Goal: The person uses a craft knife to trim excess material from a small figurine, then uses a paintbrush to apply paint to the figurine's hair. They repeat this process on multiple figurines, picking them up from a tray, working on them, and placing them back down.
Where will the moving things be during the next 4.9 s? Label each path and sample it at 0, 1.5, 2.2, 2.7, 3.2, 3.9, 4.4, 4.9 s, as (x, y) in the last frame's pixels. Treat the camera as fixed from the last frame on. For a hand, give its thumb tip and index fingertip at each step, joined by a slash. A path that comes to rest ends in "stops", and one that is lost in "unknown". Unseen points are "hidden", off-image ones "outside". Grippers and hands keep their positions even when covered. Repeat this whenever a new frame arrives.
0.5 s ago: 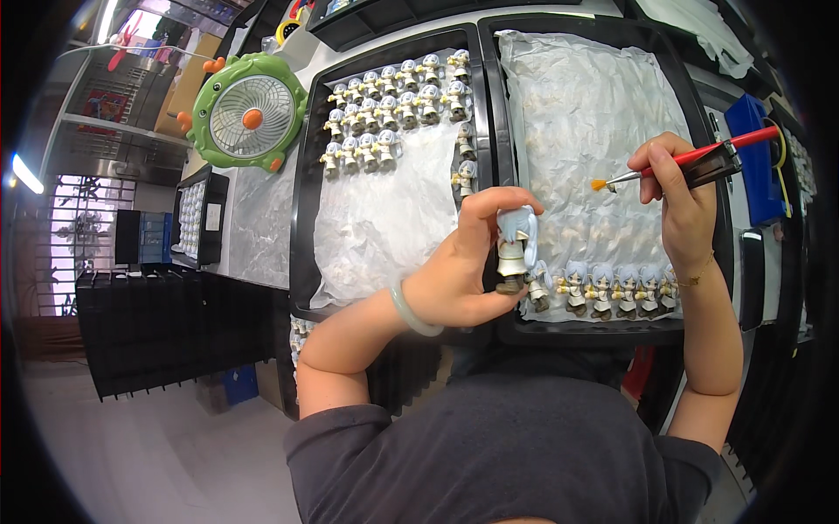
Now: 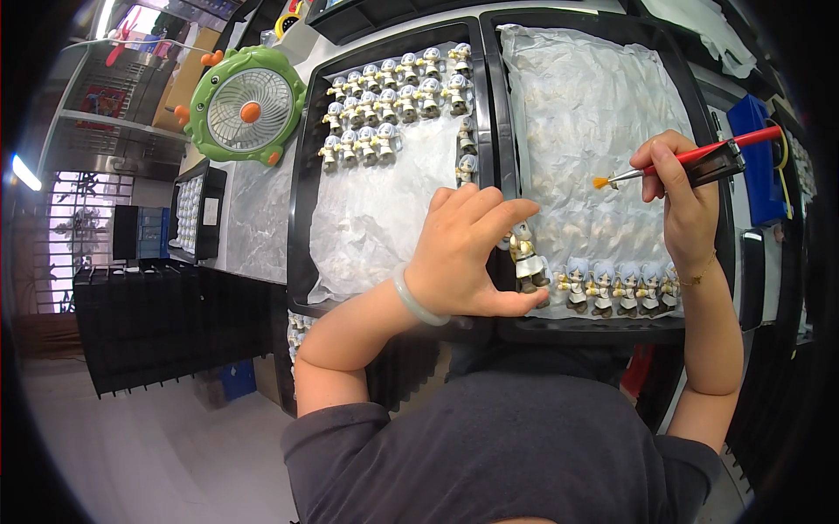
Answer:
red paintbrush and black tool bunch: (704, 157) (780, 137) (781, 151) (704, 140) (698, 143) (692, 150) (694, 138) (702, 130)
blue-haired figurine: (526, 254) (410, 139) stops
blue-haired figurine: hidden (706, 245) (631, 179) (500, 232) (513, 243) (519, 253) (410, 110) (428, 134)
left hand: (527, 290)/(526, 216) (533, 150)/(555, 131) (623, 157)/(631, 144) (495, 293)/(511, 175) (501, 305)/(535, 195) (530, 299)/(509, 227) (425, 126)/(404, 87) (408, 157)/(426, 111)
right hand: (658, 142)/(636, 166) (759, 105)/(738, 106) (749, 113)/(720, 110) (659, 126)/(640, 148) (656, 132)/(638, 152) (647, 138)/(631, 159) (649, 131)/(631, 151) (660, 120)/(641, 136)

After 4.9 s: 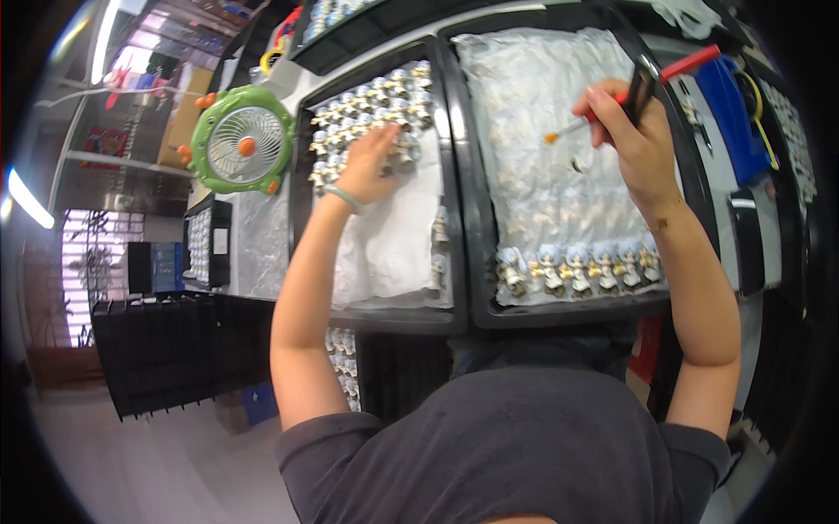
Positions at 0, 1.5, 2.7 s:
red paintbrush and black tool bunch: (638, 92) (639, 106) (637, 111)
blue-haired figurine: (511, 271) (468, 222) (479, 240)
left hand: (391, 170)/(400, 127) (489, 277)/(456, 175) (493, 280)/(489, 207)
right hand: (590, 92)/(580, 114) (590, 106)/(582, 132) (590, 109)/(580, 133)

